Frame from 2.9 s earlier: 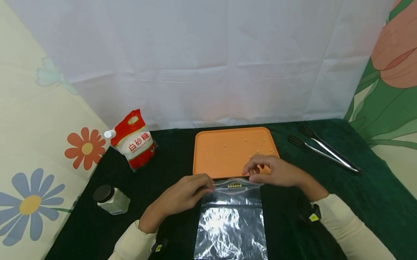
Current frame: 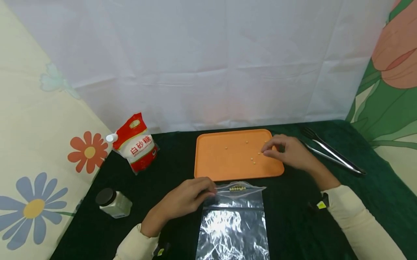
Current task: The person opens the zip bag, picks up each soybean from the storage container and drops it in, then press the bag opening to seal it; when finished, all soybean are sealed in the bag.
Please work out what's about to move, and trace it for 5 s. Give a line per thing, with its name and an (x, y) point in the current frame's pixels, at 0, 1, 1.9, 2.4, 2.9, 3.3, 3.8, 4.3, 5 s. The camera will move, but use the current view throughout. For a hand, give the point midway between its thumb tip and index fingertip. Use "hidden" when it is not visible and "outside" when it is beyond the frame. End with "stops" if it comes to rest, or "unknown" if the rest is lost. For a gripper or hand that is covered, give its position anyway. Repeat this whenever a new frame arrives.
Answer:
soybean: hidden (271, 152) (250, 180) hidden hidden hidden hidden hidden hidden
soybean: hidden hidden hidden hidden (271, 151) (271, 151) (270, 152) (258, 154) (248, 184)
right hand: (249, 154) (258, 150) (239, 178) (241, 173) (259, 151) (257, 150) (256, 152) (245, 155) (237, 181)

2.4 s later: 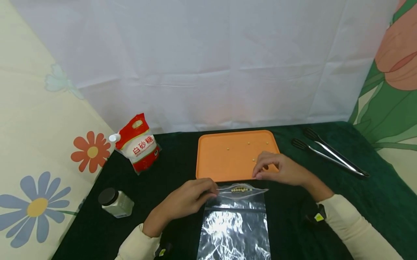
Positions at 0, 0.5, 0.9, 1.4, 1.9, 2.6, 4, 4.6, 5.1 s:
soybean: hidden (273, 152) (273, 152) (272, 154) (260, 155) (250, 185) hidden hidden hidden
soybean: (256, 163) (256, 163) (256, 163) (256, 163) (256, 163) hidden (255, 164) (251, 183) hidden
right hand: (243, 174) (261, 152) (259, 151) (258, 153) (247, 156) (238, 182) (240, 164) (238, 181) (239, 167)

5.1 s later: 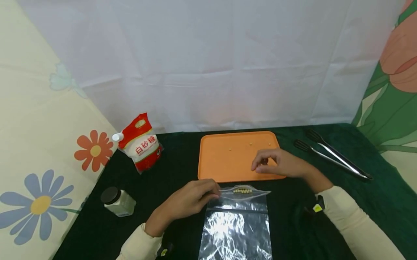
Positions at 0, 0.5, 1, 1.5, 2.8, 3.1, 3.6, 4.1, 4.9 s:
soybean: (255, 161) (255, 161) (255, 161) (250, 179) hidden hidden hidden hidden hidden
soybean: (263, 155) (263, 155) (263, 155) (263, 155) (263, 155) (263, 155) (252, 160) (248, 182) hidden
right hand: (241, 168) (242, 158) (241, 159) (238, 176) (248, 152) (249, 154) (240, 160) (237, 181) (255, 138)

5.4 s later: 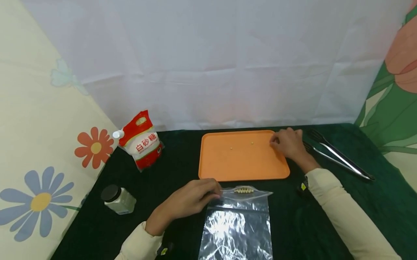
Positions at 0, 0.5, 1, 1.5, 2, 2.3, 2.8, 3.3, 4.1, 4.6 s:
soybean: (270, 143) (263, 139) (252, 172) (249, 185) hidden hidden hidden hidden hidden hidden
soybean: (252, 142) (252, 142) (252, 142) (252, 142) (252, 142) (251, 142) (251, 141) (252, 143) (247, 159) (245, 187)
right hand: (256, 142) (248, 139) (241, 169) (236, 182) (228, 163) (230, 146) (237, 142) (238, 142) (235, 159) (233, 184)

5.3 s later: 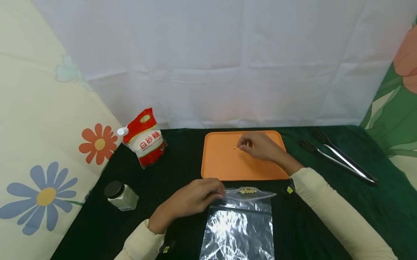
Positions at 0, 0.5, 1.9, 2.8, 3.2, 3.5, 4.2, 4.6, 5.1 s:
soybean: (235, 147) (234, 147) (251, 179) hidden hidden hidden hidden hidden hidden
right hand: (224, 148) (220, 146) (238, 177) (248, 187) (250, 184) (248, 182) (206, 180) (208, 179) (216, 180)

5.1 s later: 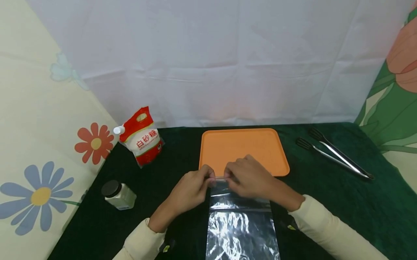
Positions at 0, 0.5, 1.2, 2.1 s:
right hand: (214, 178) (241, 177) (259, 180) (259, 178)

